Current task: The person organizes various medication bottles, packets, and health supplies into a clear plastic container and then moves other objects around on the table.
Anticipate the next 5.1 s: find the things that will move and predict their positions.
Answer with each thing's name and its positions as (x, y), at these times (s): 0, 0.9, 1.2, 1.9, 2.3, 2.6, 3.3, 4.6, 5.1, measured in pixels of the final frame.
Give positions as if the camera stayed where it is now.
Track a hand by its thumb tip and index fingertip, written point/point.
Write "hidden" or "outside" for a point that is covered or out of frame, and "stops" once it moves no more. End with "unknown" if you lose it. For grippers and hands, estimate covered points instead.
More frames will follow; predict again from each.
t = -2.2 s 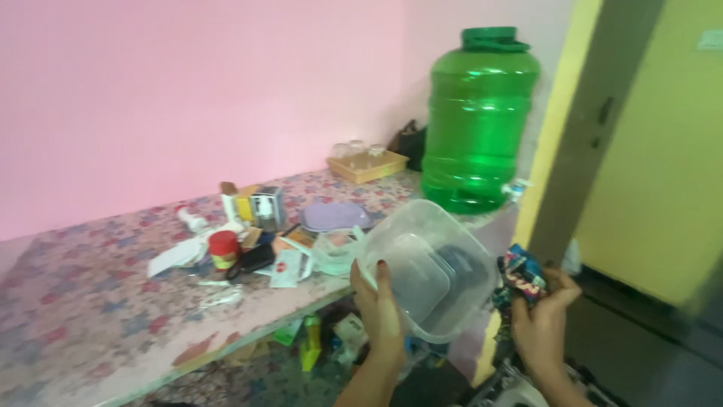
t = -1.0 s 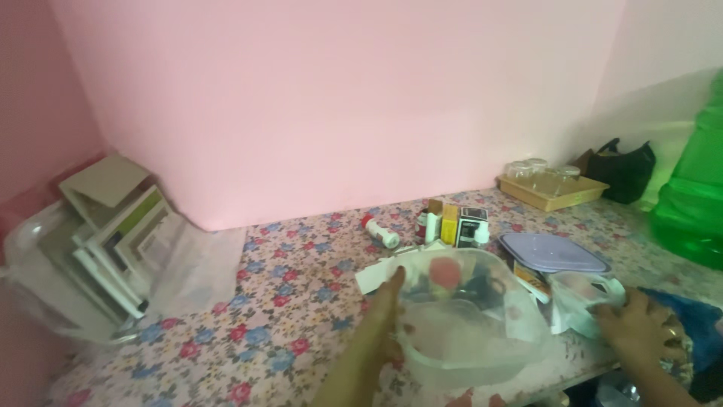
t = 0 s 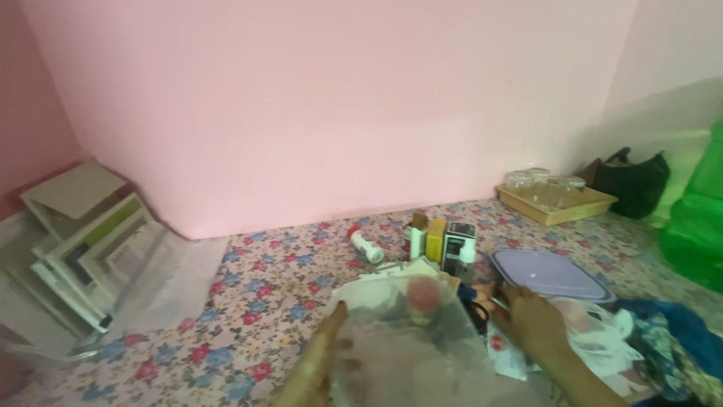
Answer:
clear plastic container: (409, 348) (341, 335) (335, 334) (351, 299) stops
flat white packet: (367, 294) (358, 311) (359, 315) (370, 301) stops
black and white carton: (459, 246) (459, 246) (459, 246) (447, 249) (410, 220) (327, 277) (345, 300) (346, 305) (344, 291)
yellow carton: (435, 240) (435, 240) (435, 240) (435, 240) (435, 240) (435, 240) (435, 240) (389, 202) (303, 306)
left hand: (342, 302)/(342, 315) (291, 314)/(290, 308) (290, 303)/(269, 292) (426, 250)/(424, 250) (425, 236)/(385, 178) (340, 299)/(311, 232) (343, 318)/(322, 271) (358, 275)/(338, 246) (297, 319)/(289, 277)
right hand: (495, 309)/(506, 291) (365, 286)/(357, 260) (370, 281)/(373, 245) (444, 248)/(446, 226) (400, 198)/(388, 185) (340, 266)/(322, 246) (352, 309)/(337, 263) (383, 228)/(389, 171) (320, 326)/(295, 279)

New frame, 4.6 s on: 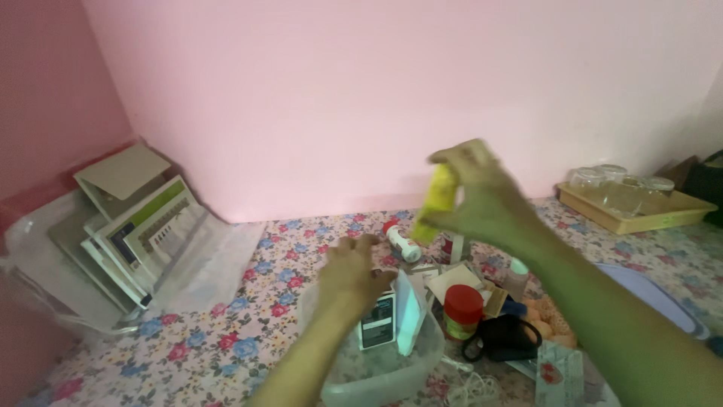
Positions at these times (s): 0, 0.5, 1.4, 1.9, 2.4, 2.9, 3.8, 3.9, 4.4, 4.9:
black and white carton: (378, 318) (361, 255) stops
yellow carton: (435, 205) (336, 318) (338, 265) stops
slim white carton with brown flap: (456, 248) (456, 248) (456, 248) (459, 228) (319, 290) (318, 288) (312, 247) stops
white bottle with red cap: (401, 242) (401, 242) (401, 242) (401, 242) (401, 242) (401, 242) (389, 214) (378, 195) (331, 298) (347, 306)
left hand: (392, 279)/(372, 244) (325, 320)/(319, 273) (353, 308)/(352, 267) (358, 303)/(356, 273) (333, 287)/(345, 271) (342, 290)/(335, 264) (338, 273)/(339, 255) (338, 273)/(340, 255) (320, 274)/(337, 260) (359, 311)/(348, 257)
right hand: (423, 230)/(434, 165) (349, 333)/(324, 279) (397, 248)/(405, 214) (454, 243)/(457, 224) (349, 272)/(345, 241) (328, 292)/(328, 270) (395, 238)/(391, 226) (385, 226)/(388, 206) (339, 327)/(339, 271) (454, 255)/(458, 228)

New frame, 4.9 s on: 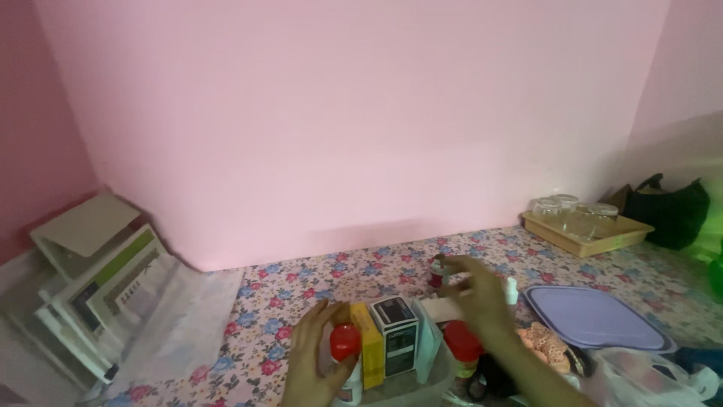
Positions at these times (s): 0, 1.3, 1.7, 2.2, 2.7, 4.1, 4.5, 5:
white bottle with red cap: (347, 362) (315, 342) stops
small jar with red lid: (463, 348) (390, 361) (379, 346) stops
red and white printed roll: (439, 274) (439, 274) (434, 274) (432, 266) (386, 279) (343, 360) stops
small black pouch: (497, 374) (497, 374) (497, 374) (497, 374) (497, 374) (497, 374) (485, 369) (481, 333)
black cord loop: (479, 387) (479, 387) (479, 387) (479, 387) (479, 387) (479, 387) (507, 362) (511, 337)
left hand: (352, 360)/(336, 302) outside/(348, 394) (345, 395)/(336, 375) (333, 376)/(332, 364) (319, 354)/(326, 333) (404, 379)/(409, 374) (439, 376)/(435, 377) (479, 369)/(461, 316)
right hand: (443, 290)/(444, 262) (388, 377)/(392, 352) (435, 269)/(430, 259) (422, 280)/(435, 255) (394, 291)/(401, 244) (483, 325)/(477, 316) (479, 391)/(465, 339) (480, 324)/(482, 317)

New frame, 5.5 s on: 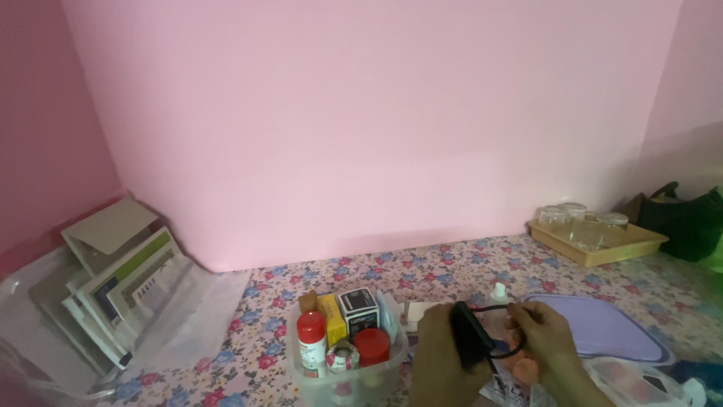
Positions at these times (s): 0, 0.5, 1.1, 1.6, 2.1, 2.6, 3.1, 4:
small black pouch: (471, 336) (395, 308) (385, 338) (377, 342) (368, 345) stops
black cord loop: (505, 331) outside stops
left hand: (478, 350)/(457, 304) (387, 311)/(385, 280) (374, 346)/(384, 317) (399, 346)/(403, 329) (442, 352)/(449, 333) (398, 316)/(399, 295) (383, 324)/(386, 314) (406, 338)/(383, 286)
right hand: (511, 310)/(508, 314) (413, 308)/(404, 276) (400, 335)/(388, 314) (425, 341)/(410, 324) (461, 342)/(454, 320) (454, 339)/(445, 331) (418, 303)/(408, 299) (401, 341)/(392, 279)

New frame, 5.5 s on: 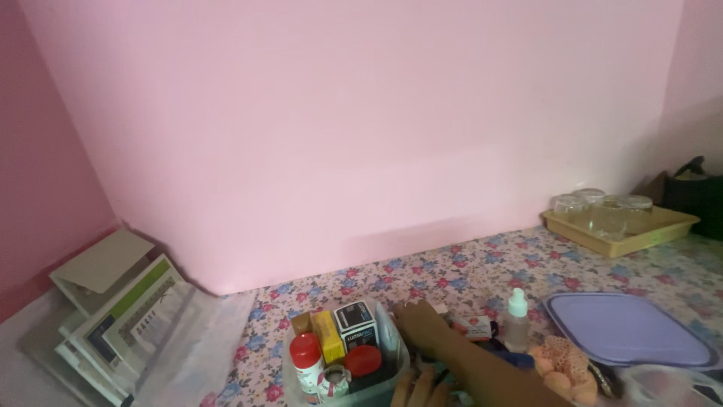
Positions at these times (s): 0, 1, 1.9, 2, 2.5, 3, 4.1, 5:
stack of medicine strips and packets: (435, 328) (477, 388) (476, 364) (472, 361) (487, 367) (488, 373) (489, 383) (432, 332)
white sachet with red print: outside outside hidden hidden hidden hidden hidden (504, 325)
left hand: (449, 403)/(448, 389) (455, 362)/(439, 312) (468, 357)/(433, 313) (462, 347)/(424, 315) (451, 331)/(448, 304) (454, 350)/(449, 328) (472, 352)/(469, 332) (417, 300)/(405, 286)
right hand: (394, 327)/(394, 322) (478, 345)/(468, 319) (492, 339)/(479, 323) (491, 346)/(483, 317) (502, 350)/(488, 323) (505, 358)/(494, 327) (499, 349)/(495, 323) (513, 311)/(509, 287)

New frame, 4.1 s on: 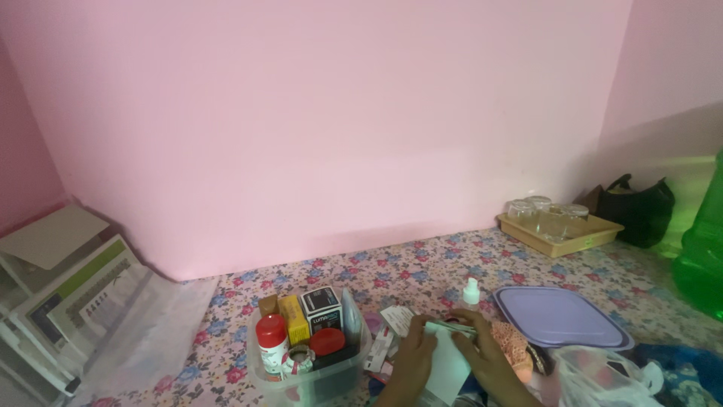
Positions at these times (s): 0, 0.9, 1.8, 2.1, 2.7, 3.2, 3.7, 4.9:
stack of medicine strips and packets: (446, 357) (400, 305) (389, 288) (379, 293) (368, 285) (374, 285) (372, 274) (431, 331)
white sachet with red print: hidden (461, 313) (382, 288) (383, 299) (377, 301) (380, 306) (380, 285) hidden
green-edged white packets: (398, 320) (398, 320) (398, 320) (398, 320) (398, 320) (418, 302) (438, 285) (427, 334)
left hand: (431, 339)/(430, 321) (383, 290)/(373, 276) (377, 293)/(357, 258) (377, 302)/(360, 271) (372, 303)/(349, 265) (374, 307)/(355, 266) (375, 295)/(351, 262) (417, 339)/(402, 297)
right hand: (455, 337)/(453, 313) (469, 302)/(467, 279) (418, 282)/(414, 270) (409, 283)/(397, 272) (400, 326)/(397, 320) (400, 323)/(396, 312) (435, 287)/(436, 276) (439, 329)/(444, 307)

